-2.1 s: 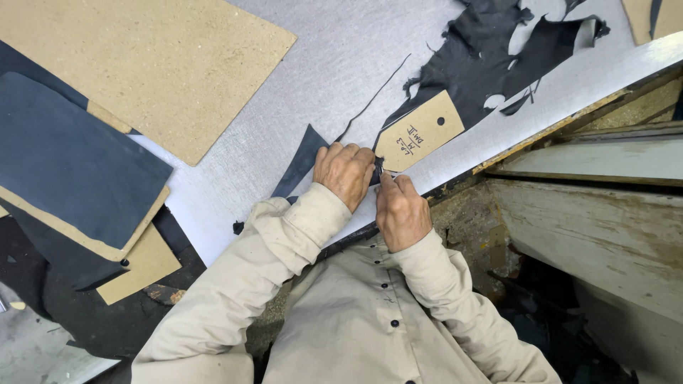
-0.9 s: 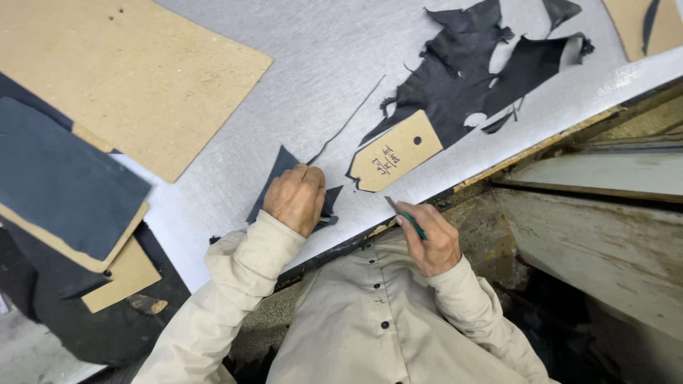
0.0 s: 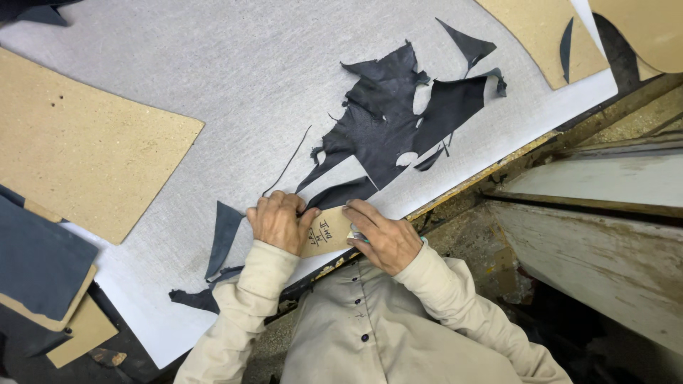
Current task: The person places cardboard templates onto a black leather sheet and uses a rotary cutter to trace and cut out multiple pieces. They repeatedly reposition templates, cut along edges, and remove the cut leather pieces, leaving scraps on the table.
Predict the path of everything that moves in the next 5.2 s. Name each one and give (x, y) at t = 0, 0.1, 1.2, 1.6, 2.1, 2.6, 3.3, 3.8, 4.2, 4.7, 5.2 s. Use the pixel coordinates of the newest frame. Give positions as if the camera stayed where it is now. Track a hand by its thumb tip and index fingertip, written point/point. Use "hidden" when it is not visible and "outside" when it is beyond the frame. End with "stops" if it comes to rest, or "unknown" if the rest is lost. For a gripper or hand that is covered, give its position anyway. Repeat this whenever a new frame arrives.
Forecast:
green-handled cutting knife: (357, 235) (357, 235) (479, 136) (475, 115) (451, 106) (392, 94) (445, 95) (408, 124) (402, 204) (401, 223) (469, 225)
tag-shaped labelled cardboard template: (326, 231) (326, 233) (503, 53) stops
ragged black leather sheet: (390, 115) (390, 115) (380, 131) (374, 134) (375, 131) (370, 139) (396, 127) (385, 130) (400, 124) (404, 125) (396, 138)
tag-shaped black leather piece: (339, 192) (338, 188) (195, 147) stops
left hand: (316, 213)/(300, 206) (307, 212)/(294, 210) (325, 172)/(297, 159) (394, 192)/(355, 140) (406, 194)/(359, 139) (408, 196)/(353, 144) (430, 164)/(381, 91) (391, 218)/(338, 157) (371, 170)/(364, 137) (394, 200)/(374, 128) (355, 193)/(360, 152)
right hand: (350, 241)/(347, 209) (351, 241)/(346, 209) (459, 126)/(473, 104) (447, 115)/(467, 107) (424, 104)/(443, 85) (374, 103)/(384, 86) (427, 84)/(435, 70) (405, 126)/(398, 98) (392, 199)/(395, 180) (394, 221)/(396, 208) (461, 204)/(473, 189)

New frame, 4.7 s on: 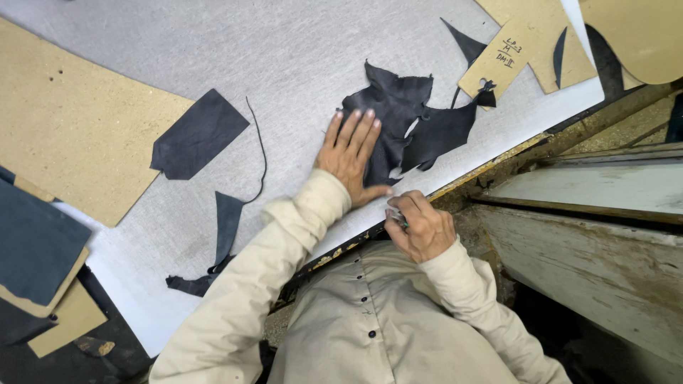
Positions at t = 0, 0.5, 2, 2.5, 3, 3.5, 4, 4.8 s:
green-handled cutting knife: (398, 217) (463, 220) outside outside (543, 59) hidden hidden (294, 69)
ragged black leather sheet: (403, 122) (396, 134) (396, 134) (373, 128) (392, 125) (384, 108) (363, 129) (363, 129)
large flared cardboard template: (80, 123) (80, 123) (80, 123) (80, 123) (80, 123) (80, 123) (80, 123) (106, 24)
large curved cardboard template: (638, 37) (638, 37) outside outside outside stops
left hand: (391, 194)/(374, 124) (352, 186)/(359, 147) (540, 13)/outside (432, 95)/(411, 43) (422, 121)/(380, 81) (428, 163)/(384, 123) (165, 173)/(88, 194) (260, 97)/(254, 91)
right hand: (391, 215)/(394, 201) (456, 200)/(467, 186) outside (654, 64)/(641, 68) (517, 55)/(528, 33) unknown

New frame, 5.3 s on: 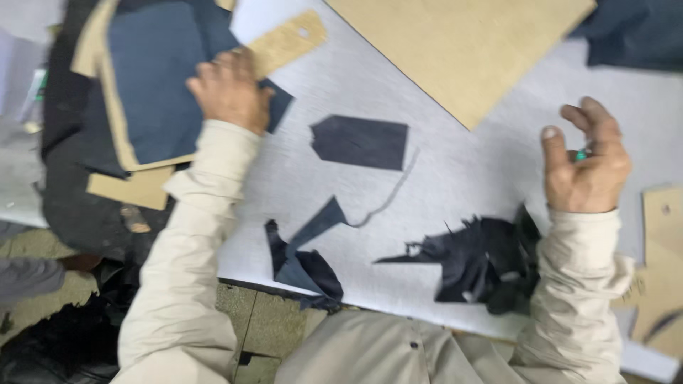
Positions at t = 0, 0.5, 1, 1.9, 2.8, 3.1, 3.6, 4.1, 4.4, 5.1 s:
green-handled cutting knife: (581, 156) (575, 250) (571, 329) (568, 270) (567, 303) (568, 304) (555, 293) (609, 284) (498, 281) (665, 255)
ragged black leather sheet: (486, 261) (498, 270) (516, 291) (533, 291) (541, 297) stops
narrow cardboard strip template with hole: (280, 46) (259, 49) (488, 270) (480, 245) (484, 246) (483, 245) (483, 243) (498, 251) (500, 245) (491, 244)
left hand: (268, 92)/(240, 48) (244, 100)/(230, 79) (445, 269)/(450, 251) (475, 316)/(474, 253) (434, 269)/(438, 249) (436, 268)/(440, 248) (440, 267)/(444, 248) (410, 244)/(412, 224) (457, 244)/(483, 237) (455, 244)/(495, 232)
right hand: (555, 136)/(583, 110) (475, 286)/(527, 262) (548, 305)/(571, 290) (557, 253)/(570, 259) (537, 288)/(536, 249) (538, 288)/(538, 250) (542, 287)/(541, 249) (603, 292)/(612, 268) (504, 292)/(489, 276) (623, 259)/(604, 241)

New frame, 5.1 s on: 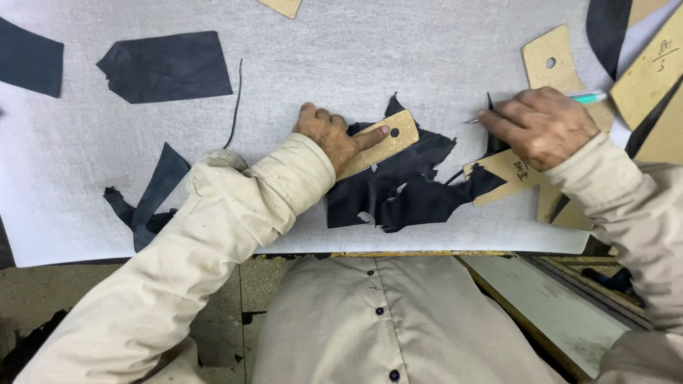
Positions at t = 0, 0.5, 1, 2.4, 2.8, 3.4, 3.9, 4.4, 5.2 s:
green-handled cutting knife: (544, 107) (430, 150) (368, 153) hidden (391, 219) (394, 207) (428, 186) (404, 206) (353, 217)
ragged black leather sheet: (400, 181) (400, 181) (400, 181) (400, 181) (393, 193) (402, 187) (413, 167) (404, 184) (363, 188)
blue-grey leather scrap with thin tail: (149, 203) (149, 203) (149, 203) (149, 203) (149, 203) (149, 203) (149, 203) (173, 215) (224, 196)
narrow cardboard strip template with hole: (368, 146) (358, 145) (357, 150) (369, 147) (352, 131) (260, 65) stops
narrow black leather strip: hidden hidden hidden hidden (388, 141) (352, 135) outside outside outside
left hand: (343, 157)/(383, 133) (355, 170)/(383, 128) (419, 213)/(377, 160) (360, 156)/(400, 123) (336, 163)/(344, 109) (349, 140)/(332, 134) outside (189, 222)/(163, 194) (24, 89)/outside
right hand: (508, 124)/(483, 110) (429, 150)/(427, 132) (355, 156)/(340, 144) (331, 222)/(322, 200) (369, 215)/(385, 200) (369, 205)/(382, 190) (401, 176)/(412, 180) (389, 202)/(407, 166) (335, 206)/(350, 176)

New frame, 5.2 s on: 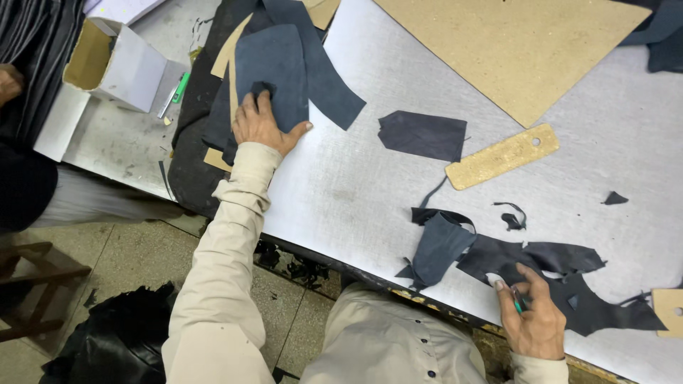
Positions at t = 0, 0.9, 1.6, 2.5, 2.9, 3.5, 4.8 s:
green-handled cutting knife: (518, 302) (319, 139) outside outside outside (566, 319) hidden
ragged black leather sheet: (550, 277) (541, 272) (541, 272) (541, 272) (541, 272) (533, 272) (477, 244)
blue-grey leather scrap with thin tail: (438, 245) (438, 245) (438, 245) (426, 237) (413, 189) (421, 197) hidden
rounded rectangular cardboard template: (233, 91) (215, 64) (503, 333) hidden hidden hidden hidden
rounded blue-grey leather panel: (272, 75) (241, 67) (261, 95) stops
left hand: (308, 125)/(261, 89) (259, 116)/(250, 105) (340, 203)/(348, 155) (380, 233)/(383, 222) (369, 152)/(371, 134) (395, 191)/(401, 180) (485, 180)/(476, 171)
right hand: (500, 285)/(524, 264) (292, 139)/(303, 135) (442, 373)/(453, 368) outside outside (544, 292)/(593, 287) (448, 289)/(451, 268)

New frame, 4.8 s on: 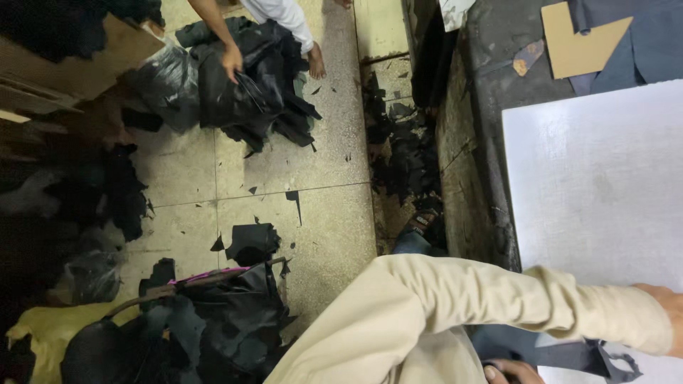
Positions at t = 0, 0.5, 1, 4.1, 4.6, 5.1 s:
left hand: (665, 348)/(667, 331) outside (571, 370)/(599, 372) (408, 346)/(414, 345) (398, 331)/(397, 327) (384, 261)/(378, 244)

